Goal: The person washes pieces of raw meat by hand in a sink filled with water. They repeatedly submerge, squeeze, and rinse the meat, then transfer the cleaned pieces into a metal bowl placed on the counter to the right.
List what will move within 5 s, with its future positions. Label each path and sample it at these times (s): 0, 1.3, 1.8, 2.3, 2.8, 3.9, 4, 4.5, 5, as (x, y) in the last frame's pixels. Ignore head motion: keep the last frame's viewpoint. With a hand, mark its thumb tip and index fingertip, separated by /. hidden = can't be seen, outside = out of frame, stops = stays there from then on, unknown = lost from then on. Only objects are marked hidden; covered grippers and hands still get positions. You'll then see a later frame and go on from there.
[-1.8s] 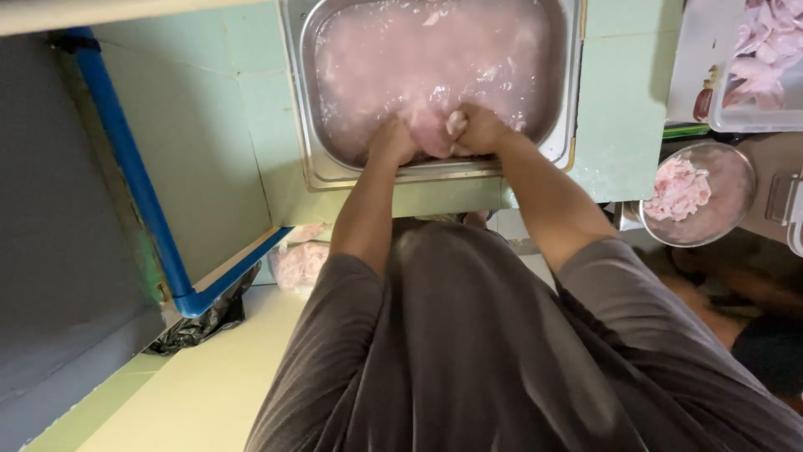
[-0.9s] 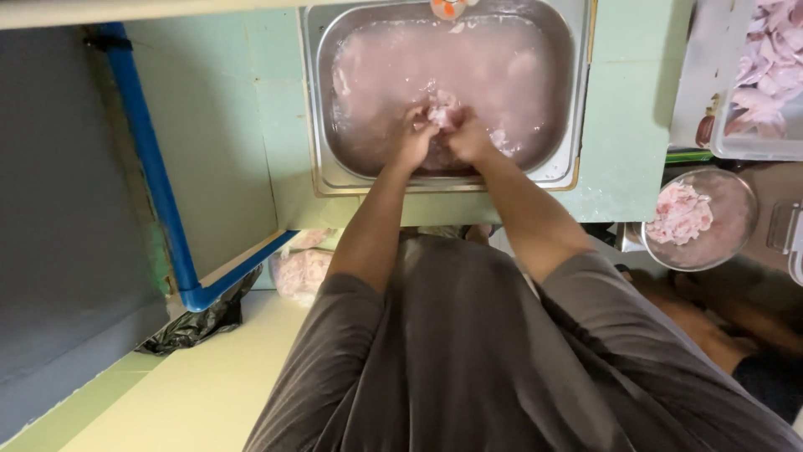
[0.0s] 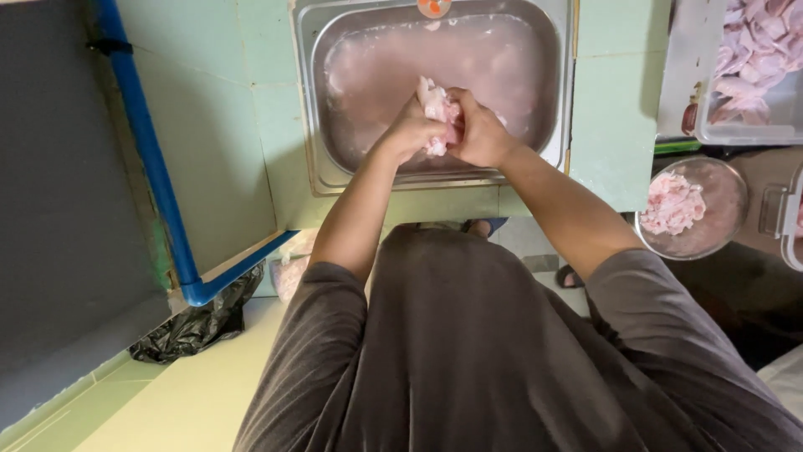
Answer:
large raw chicken piece: (437, 116) (462, 108) (491, 117) (478, 123) (467, 103) (429, 93) (421, 91) (400, 118) (400, 118)
pale chicken skin scrap: hidden hidden hidden hidden hidden (481, 115) (492, 116) (478, 120) (453, 111)
left hand: (447, 134)/(450, 98) (444, 137)/(447, 100) (450, 123)/(440, 66) (467, 110)/(460, 93) (450, 99)/(445, 81) (415, 72)/(431, 77) (413, 81)/(404, 87) (437, 101)/(457, 88) (432, 77)/(448, 73)
right hand: (443, 150)/(448, 96) (482, 144)/(472, 105) (499, 118)/(473, 112) (478, 99)/(467, 121) (492, 96)/(477, 87) (479, 126)/(482, 94) (482, 132)/(490, 98) (511, 82)/(501, 99) (458, 134)/(472, 115)

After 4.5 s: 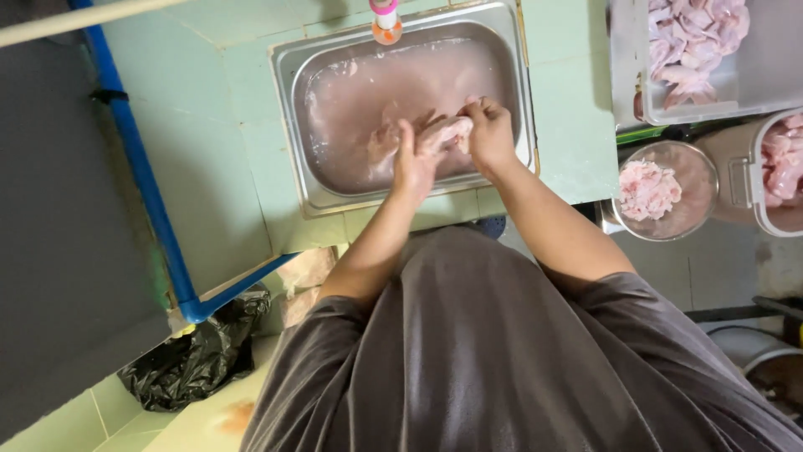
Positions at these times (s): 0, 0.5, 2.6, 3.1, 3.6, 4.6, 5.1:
large raw chicken piece: (383, 142) (383, 142) (383, 142) (383, 142) (383, 142) (409, 122) (430, 118)
pale chicken skin scrap: (447, 134) (420, 127) (390, 155) (482, 139) hidden hidden hidden
left hand: (406, 121)/(425, 108) (397, 99)/(411, 95) (361, 126)/(387, 130) (486, 136)/(478, 123) (588, 141)/(596, 136) (421, 141)/(405, 119) (428, 157)/(418, 107)
right hand: (471, 97)/(464, 113) (426, 147)/(437, 128) unknown

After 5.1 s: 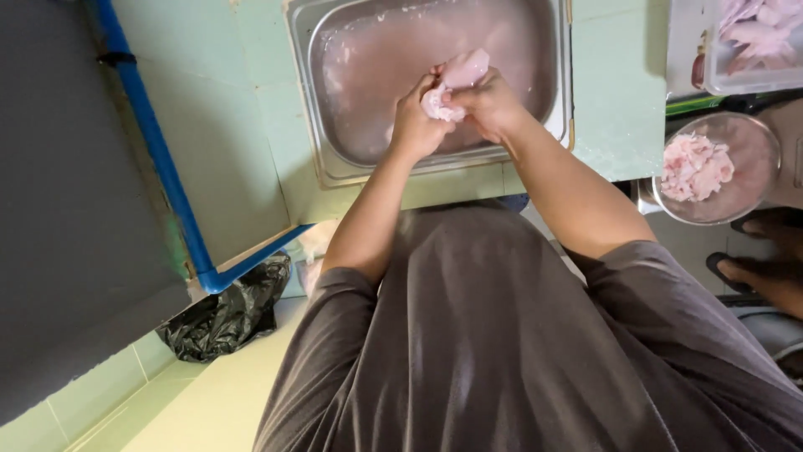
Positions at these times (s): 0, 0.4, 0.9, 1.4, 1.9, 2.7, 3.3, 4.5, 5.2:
large raw chicken piece: (457, 82) (468, 74) (452, 119) (478, 108) (472, 101) (475, 60) stops
small raw chicken piece: hidden hidden hidden hidden hidden (416, 119) (448, 96) (484, 79) (419, 114)
left hand: (452, 125)/(444, 69) (463, 108)/(449, 85) (458, 60)/(466, 78) (473, 63)/(472, 70) (464, 66)/(458, 66) (422, 100)/(415, 101) (426, 69)/(434, 86) (493, 109)/(479, 80) (426, 99)/(416, 96)
right hand: (441, 100)/(438, 76) (454, 98)/(454, 82) (449, 121)/(448, 104) (458, 128)/(476, 88) (454, 114)/(476, 86) (509, 94)/(508, 98) (453, 110)/(451, 96) (519, 64)/(514, 72) outside

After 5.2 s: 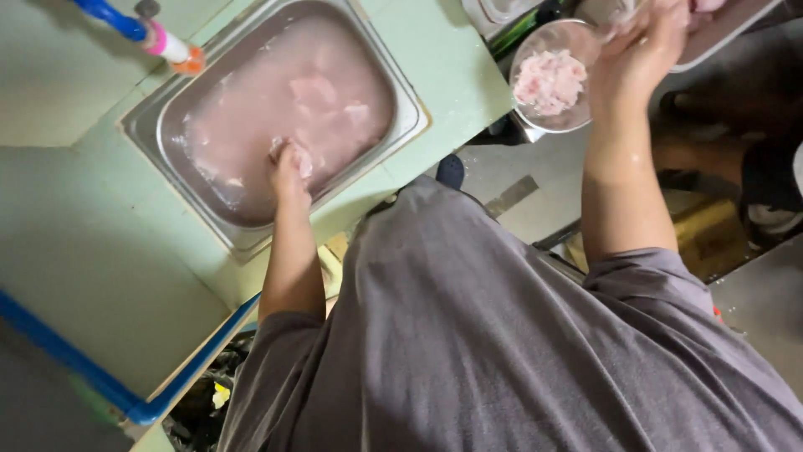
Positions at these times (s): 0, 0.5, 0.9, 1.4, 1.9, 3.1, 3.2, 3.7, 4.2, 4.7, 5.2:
small raw chicken piece: (297, 159) (507, 76) hidden hidden hidden hidden hidden hidden hidden hidden hidden
ragged raw chicken piece: hidden hidden hidden hidden hidden hidden (302, 149) (315, 153) (299, 158) (301, 167) (303, 176)
left hand: (294, 144)/(286, 145) (510, 88)/(499, 50) (354, 100)/(336, 84) (329, 110)/(323, 72) (322, 112)/(292, 90) (319, 162)/(288, 152) (317, 168)/(289, 155) (309, 153)/(306, 141) (285, 147)/(288, 147) (276, 168)/(259, 166) (289, 147)/(284, 146)
right hand: (640, 9)/(632, 8) (539, 68)/(514, 62) (690, 8)/(667, 9) (550, 99)/(546, 97) (448, 111)/(441, 108) (617, 40)/(606, 39) (589, 53)/(582, 55) (424, 85)/(421, 83) (306, 158)/(303, 145) (335, 122)/(354, 104) (288, 177)/(294, 168)

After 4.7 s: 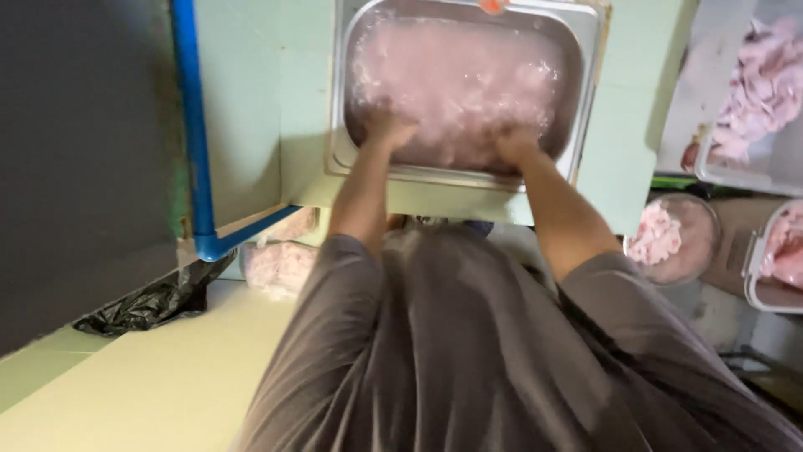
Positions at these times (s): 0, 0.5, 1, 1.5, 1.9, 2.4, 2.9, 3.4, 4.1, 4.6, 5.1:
ragged raw chicken piece: (445, 141) (440, 149) (423, 132) hidden hidden hidden hidden hidden hidden hidden hidden
left hand: (417, 122)/(397, 106) (456, 120)/(443, 112) (411, 118)/(402, 111) (409, 129)/(405, 120) (415, 139)/(406, 122) (409, 134)/(400, 132) (417, 110)/(406, 111) (441, 144)/(433, 135) (431, 133)/(424, 121) (444, 87)/(412, 52) (439, 106)/(435, 96)
right hand: (484, 127)/(502, 125) (430, 140)/(439, 137) (453, 132)/(446, 121) (470, 123)/(481, 115) (444, 142)/(445, 125) (482, 121)/(485, 107) (477, 147)/(477, 138) (497, 150)/(495, 139) (479, 147)/(476, 138) (497, 155)/(499, 141) (498, 149)/(502, 142)

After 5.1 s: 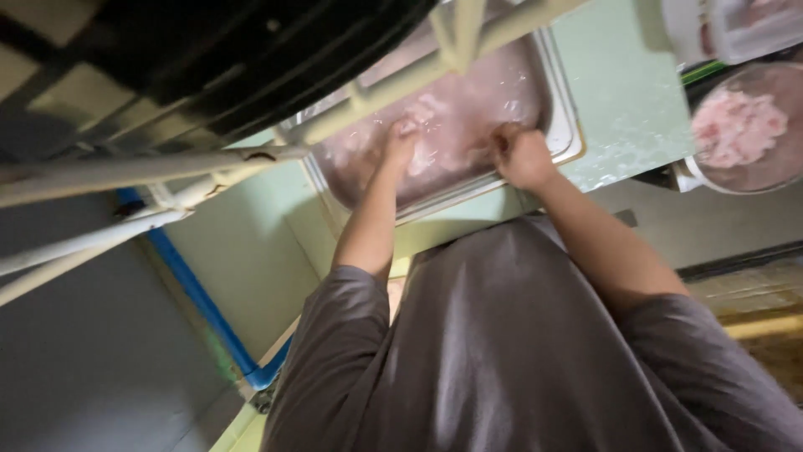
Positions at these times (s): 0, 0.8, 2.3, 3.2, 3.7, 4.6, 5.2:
left hand: (418, 131)/(411, 123) (393, 129)/(363, 107) (411, 137)/(377, 125) (439, 120)/(412, 96) (444, 121)/(435, 122) (401, 114)/(374, 117) (444, 118)/(433, 110)
right hand: (488, 145)/(489, 135) (499, 128)/(504, 101) (483, 91)/(501, 76) (439, 124)/(440, 118) (438, 130)/(446, 131) (465, 88)/(494, 63) (436, 139)/(437, 110)

